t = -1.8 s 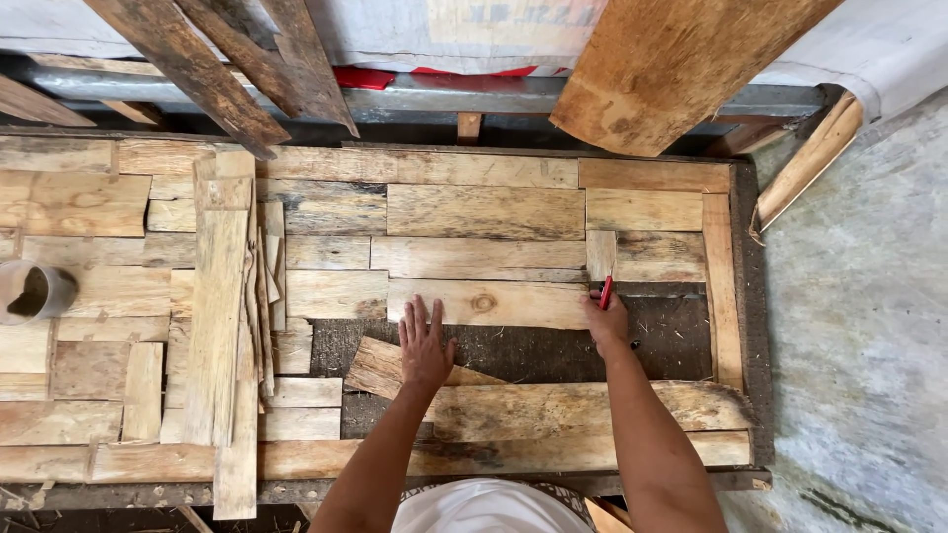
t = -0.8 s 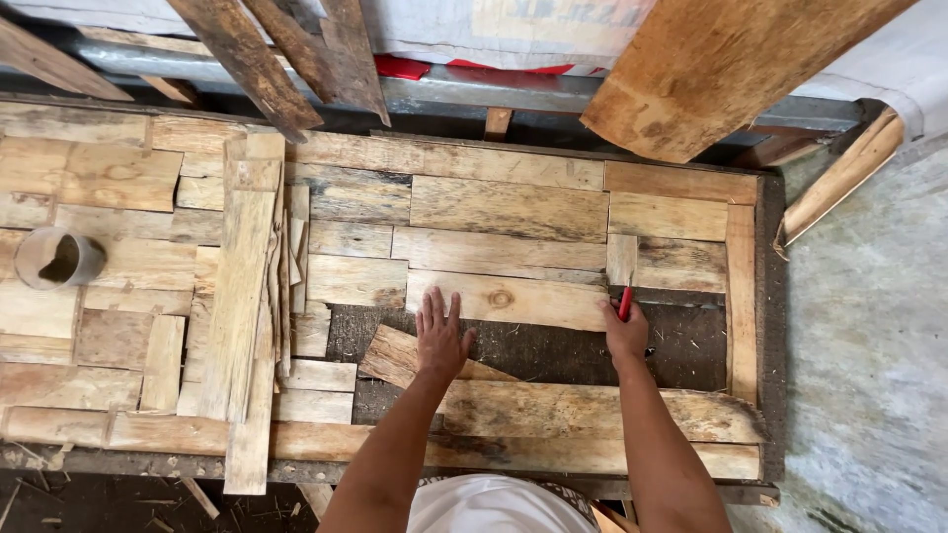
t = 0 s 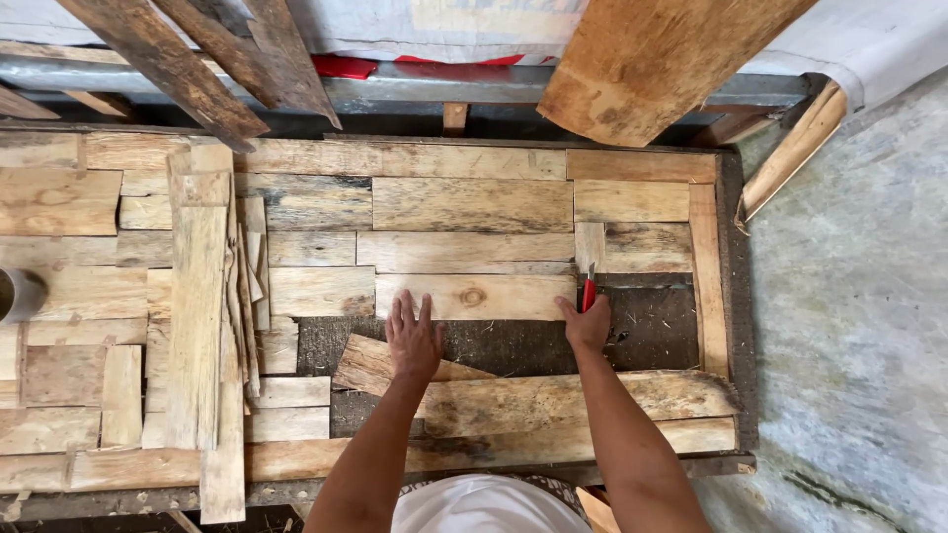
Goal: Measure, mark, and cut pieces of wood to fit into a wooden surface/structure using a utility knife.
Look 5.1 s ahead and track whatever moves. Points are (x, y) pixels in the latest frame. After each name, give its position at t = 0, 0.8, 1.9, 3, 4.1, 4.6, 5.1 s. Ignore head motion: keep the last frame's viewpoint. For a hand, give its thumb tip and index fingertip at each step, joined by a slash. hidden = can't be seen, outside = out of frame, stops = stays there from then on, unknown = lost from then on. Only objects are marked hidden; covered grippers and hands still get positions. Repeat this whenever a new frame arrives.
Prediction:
red utility knife: (588, 292) (581, 300) (430, 334) (390, 323) (397, 325) (414, 324) (446, 323)
left hand: (442, 322)/(425, 294) (455, 309)/(417, 296) (404, 299)/(422, 289) (407, 304)/(420, 296) stops
right hand: (556, 298)/(589, 305) (551, 310)/(584, 310) (437, 342)/(429, 327) (421, 327)/(392, 318) (418, 332)/(401, 315) (442, 332)/(421, 317) (475, 328)/(454, 314)

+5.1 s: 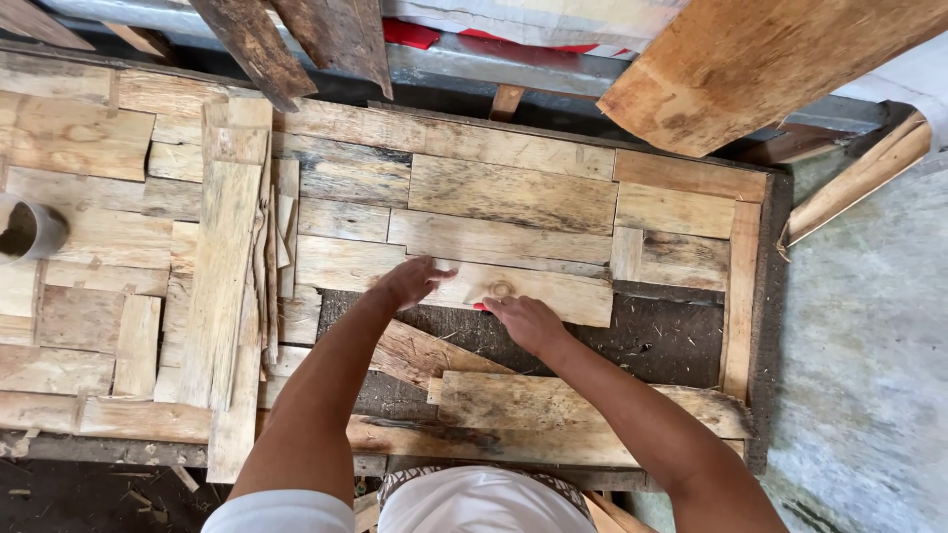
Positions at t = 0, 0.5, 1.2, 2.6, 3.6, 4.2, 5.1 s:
red utility knife: (480, 306) (491, 306) (542, 310) (572, 313) (646, 330) (581, 324) (579, 323)
left hand: (440, 285)/(457, 273) (443, 302)/(460, 266) (444, 301)/(462, 265) (516, 296)/(454, 265) (517, 296)/(456, 266) (513, 314)/(455, 264) (520, 307)/(455, 266)
right hand: (510, 315)/(489, 297) (523, 315)/(499, 295) (575, 320)/(549, 302) (602, 322)/(580, 304) (678, 338)/(653, 322) (581, 329)/(582, 316) (586, 334)/(580, 314)

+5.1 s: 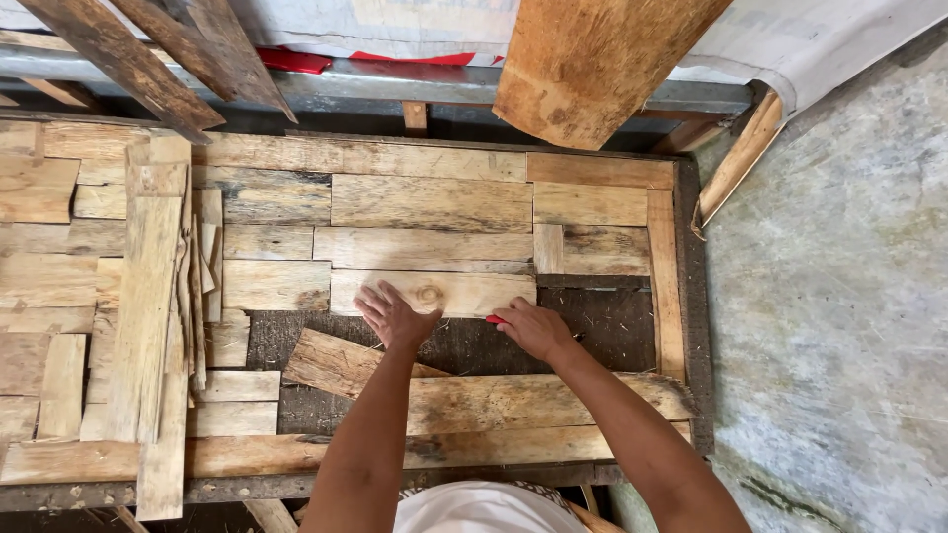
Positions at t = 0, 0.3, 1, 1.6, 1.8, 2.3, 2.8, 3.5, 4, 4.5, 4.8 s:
red utility knife: (495, 318) (493, 317) (516, 316) (536, 315) (539, 315) (573, 316) (481, 311) (473, 314) (449, 313) (427, 313) (429, 314)
left hand: (443, 312)/(377, 279) (441, 314)/(376, 279) (442, 312)/(377, 278) (442, 314)/(377, 278) (441, 314)/(377, 279) (440, 316)/(376, 279) (414, 320)/(379, 280) (384, 321)/(398, 295) (379, 314)/(394, 299) (393, 314)/(395, 299) (390, 317)/(395, 298)
right hand: (501, 328)/(496, 311) (500, 327)/(496, 310) (523, 322)/(518, 308) (544, 321)/(537, 309) (542, 321)/(538, 310) (565, 329)/(575, 330) (484, 321)/(489, 307) (489, 323)/(492, 309) (451, 324)/(454, 304) (445, 321)/(432, 310) (446, 321)/(431, 310)

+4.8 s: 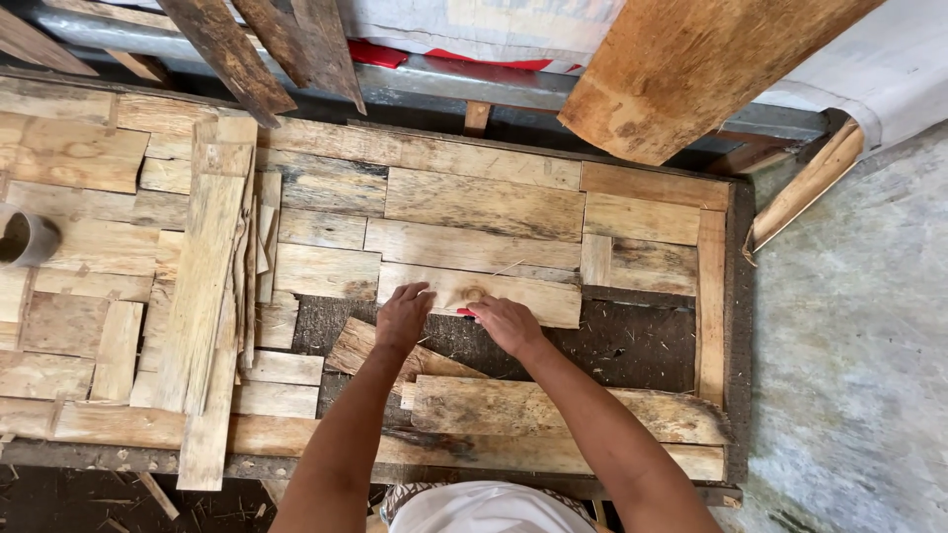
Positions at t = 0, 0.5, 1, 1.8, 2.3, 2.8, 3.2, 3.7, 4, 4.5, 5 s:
red utility knife: (467, 312) (466, 310) (467, 310) (518, 335) (499, 347) (502, 350) (495, 425) (514, 404) (577, 346) (588, 325) (587, 325)
long thin wood strip: hidden hidden hidden (489, 335) (481, 339) (484, 342) (443, 417) (463, 472) stops
tiny wood splinter: hidden hidden hidden hidden hidden hidden hidden (385, 348) (417, 347) hidden hidden
left hand: (427, 311)/(433, 293) (429, 309)/(433, 293) (423, 309)/(433, 293) (409, 314)/(432, 298) (426, 316)/(434, 295) (412, 299)/(427, 284) (387, 327)/(398, 317) (381, 349)/(388, 338) (412, 352)/(409, 336) (451, 336)/(452, 303) (453, 334)/(454, 300)
right hand: (484, 321)/(470, 309) (480, 322)/(469, 311) (492, 316)/(477, 306) (540, 340)/(523, 326) (507, 358)/(513, 350) (513, 366)/(517, 354) (495, 441)/(496, 437) (498, 424)/(504, 420) (562, 347)/(559, 356) (579, 330)/(580, 329) (577, 326)/(578, 325)

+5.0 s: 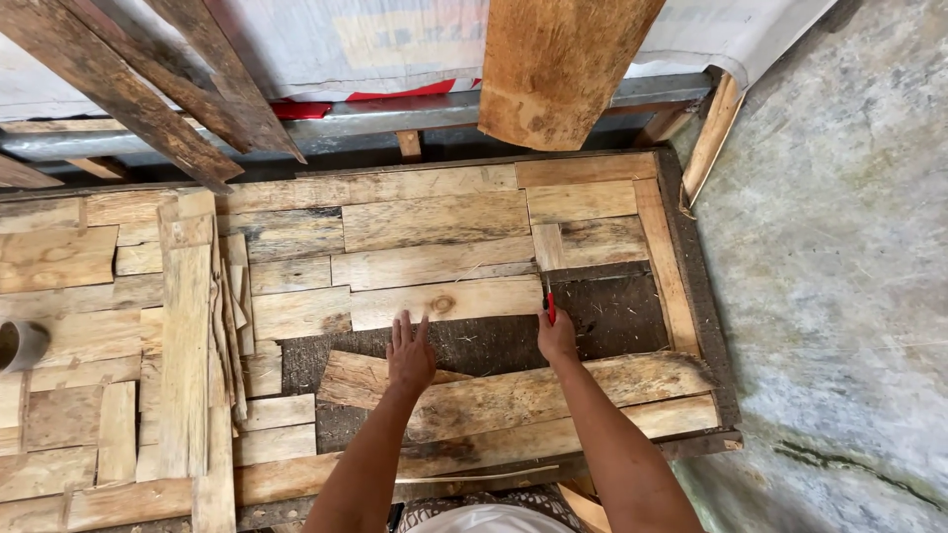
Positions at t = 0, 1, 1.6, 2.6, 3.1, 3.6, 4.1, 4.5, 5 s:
red utility knife: (551, 306) (532, 359) (526, 413) (500, 384) (496, 366) (453, 368) (437, 388) (438, 383) (448, 294)
long dark-stained wood plank: (552, 395) (552, 395) (552, 395) (560, 394) (554, 386) (510, 423) (477, 457) (469, 458) (475, 403)
brown tapered wood piece: (378, 381) (378, 381) (378, 381) (378, 381) (378, 381) (378, 381) (383, 383) (384, 385) (387, 277)
short narrow pale wood slat: (398, 409) (398, 409) (398, 409) (398, 409) (398, 409) (428, 410) (460, 410) (456, 411) (443, 331)
long thin wood strip: (477, 477) (452, 469) hidden hidden hidden hidden hidden hidden hidden
left hand: (429, 344)/(423, 312) (468, 440)/(461, 437) (480, 503)/(473, 499) (419, 431)/(398, 414) (399, 410)/(395, 408) (374, 409)/(386, 413) (360, 427)/(370, 433) (360, 426)/(371, 433) (352, 386)/(365, 387)
right hand: (541, 309)/(544, 309) (525, 364)/(525, 364) (515, 418)/(516, 415) (504, 401)/(509, 372) (503, 376)/(506, 368) (455, 386)/(456, 377) (444, 408)/(448, 376) (439, 408)/(449, 382) (434, 321)/(448, 301)

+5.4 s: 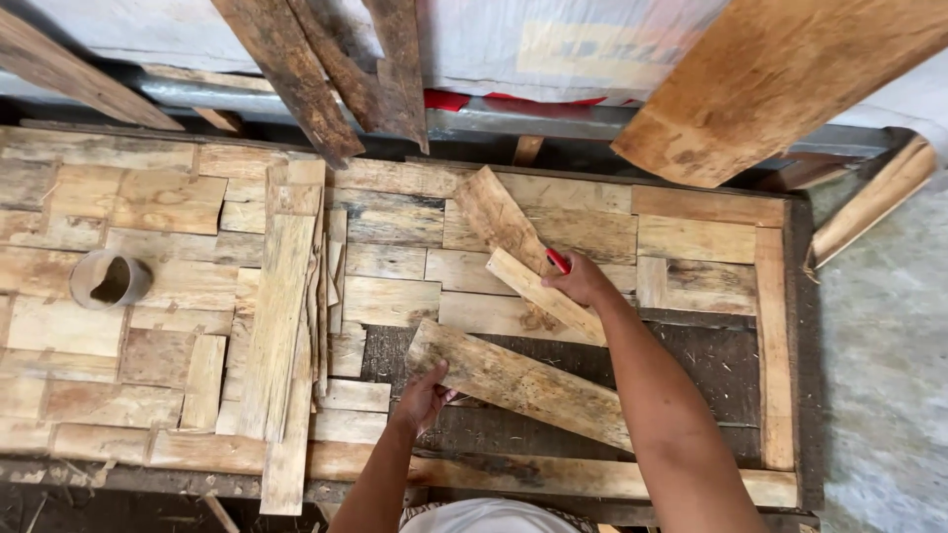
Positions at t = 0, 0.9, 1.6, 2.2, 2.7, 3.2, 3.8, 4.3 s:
red utility knife: (557, 259) (507, 383) (496, 367) (489, 362) (489, 362) (500, 371) (638, 375) (691, 382)
long dark-stained wood plank: (560, 395) (537, 389) (535, 367) stops
left hand: (443, 361)/(451, 365) (417, 367)/(422, 380) (406, 401)/(387, 381) (410, 407)/(391, 373) (411, 409)/(392, 374) (410, 408)/(393, 371) (506, 390)/(485, 353) (556, 377)/(539, 339)
right hand: (540, 283)/(555, 263) (505, 426)/(508, 350) (503, 402)/(506, 335) (498, 400)/(500, 332) (498, 399)/(497, 333) (503, 392)/(512, 343) (631, 379)/(643, 365) (682, 387)/(697, 375)

